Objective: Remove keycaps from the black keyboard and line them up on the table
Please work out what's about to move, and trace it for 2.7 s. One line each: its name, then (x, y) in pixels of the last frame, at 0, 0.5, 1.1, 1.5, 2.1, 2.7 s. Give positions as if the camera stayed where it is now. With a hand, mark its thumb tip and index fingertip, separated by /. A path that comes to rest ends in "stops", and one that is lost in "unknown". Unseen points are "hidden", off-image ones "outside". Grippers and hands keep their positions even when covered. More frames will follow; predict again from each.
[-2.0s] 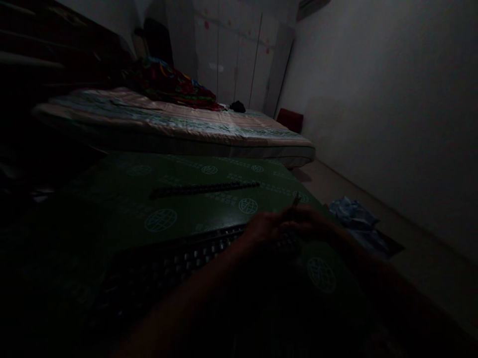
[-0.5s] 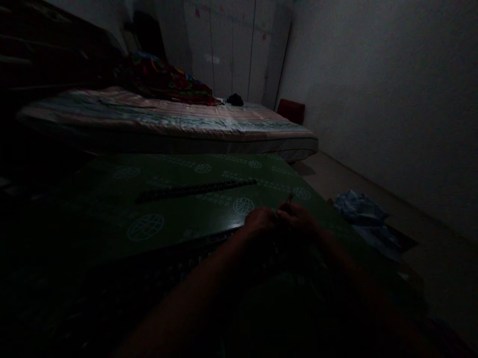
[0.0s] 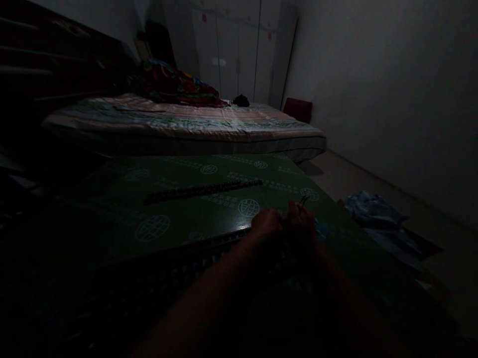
left hand: (282, 230)/(282, 230) (284, 232)/(286, 230) (276, 224)/(278, 224) (274, 229)/(270, 226) (221, 287)/(225, 270) (183, 312)/(186, 295)
right hand: (290, 204)/(287, 216) (289, 207)/(279, 215) (290, 207)/(285, 215) (284, 215)/(279, 222) (218, 319)/(218, 297) outside

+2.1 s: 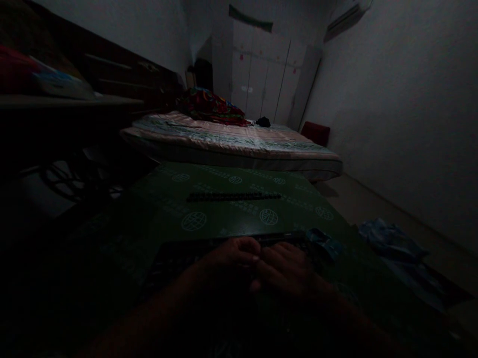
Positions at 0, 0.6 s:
left hand: (258, 262)/(258, 253) (230, 276)/(230, 266)
right hand: (257, 282)/(255, 268) (216, 306)/(220, 297)

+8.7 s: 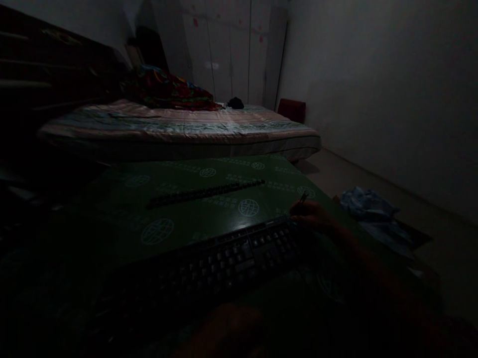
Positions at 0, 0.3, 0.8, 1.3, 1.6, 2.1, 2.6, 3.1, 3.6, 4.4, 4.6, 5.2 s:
right hand: (293, 220)/(292, 215) (292, 220)/(291, 216) (293, 220)/(291, 214) (294, 219)/(293, 214) (294, 218)/(293, 214) (294, 219)/(293, 214) (296, 219)/(293, 214) (295, 219)/(292, 214) (296, 221)/(291, 215) (295, 223)/(291, 217) (294, 222)/(291, 217) (289, 203)/(292, 213)

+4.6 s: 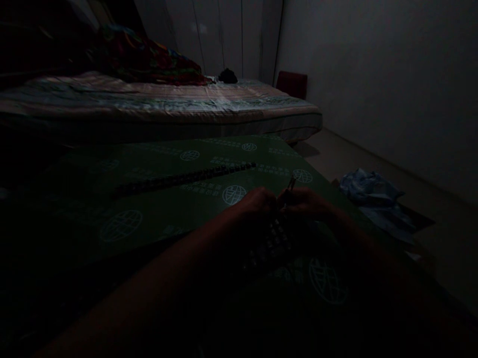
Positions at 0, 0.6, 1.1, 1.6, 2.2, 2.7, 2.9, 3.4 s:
thin metal tweezers: (288, 190) (296, 185) (298, 187) (300, 188) (305, 189) (311, 189) (313, 188) (307, 191)
left hand: (274, 212)/(274, 214) (273, 214)/(276, 216) (275, 217)/(277, 217) (277, 216)/(279, 216) (277, 215)/(276, 219) (279, 216)/(277, 217) (280, 211)/(277, 215) (268, 191)/(264, 197)
right hand: (283, 213)/(280, 207) (279, 191)/(282, 202) (284, 185)/(281, 202) (286, 185)/(283, 201) (297, 180)/(284, 201) (306, 180)/(292, 198) (309, 180)/(294, 197) (304, 182)/(291, 200)

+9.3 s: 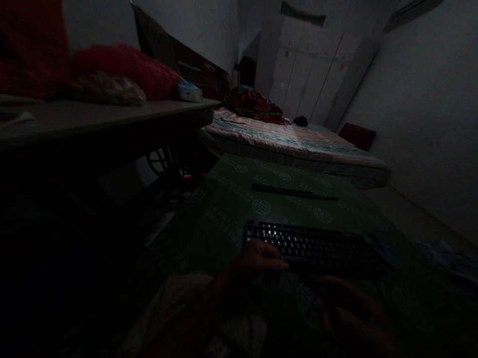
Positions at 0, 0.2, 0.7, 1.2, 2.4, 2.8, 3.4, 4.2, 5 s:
thin metal tweezers: hidden hidden hidden hidden (254, 216) (259, 213) (264, 212) hidden hidden
left hand: (288, 268)/(281, 272) (284, 266)/(276, 273) (243, 225)/(244, 224) (247, 238)/(252, 236) (245, 235)/(245, 236) (246, 238)/(250, 234) (247, 235)/(252, 232) (248, 223)/(246, 220) (242, 219)/(241, 219)
right hand: (333, 306)/(319, 284) (313, 278)/(309, 267) (269, 219)/(269, 220) (257, 225)/(257, 227) (244, 224)/(248, 229) (246, 220)/(250, 229) (253, 216)/(255, 224) (258, 212)/(256, 217) (255, 206)/(253, 205)

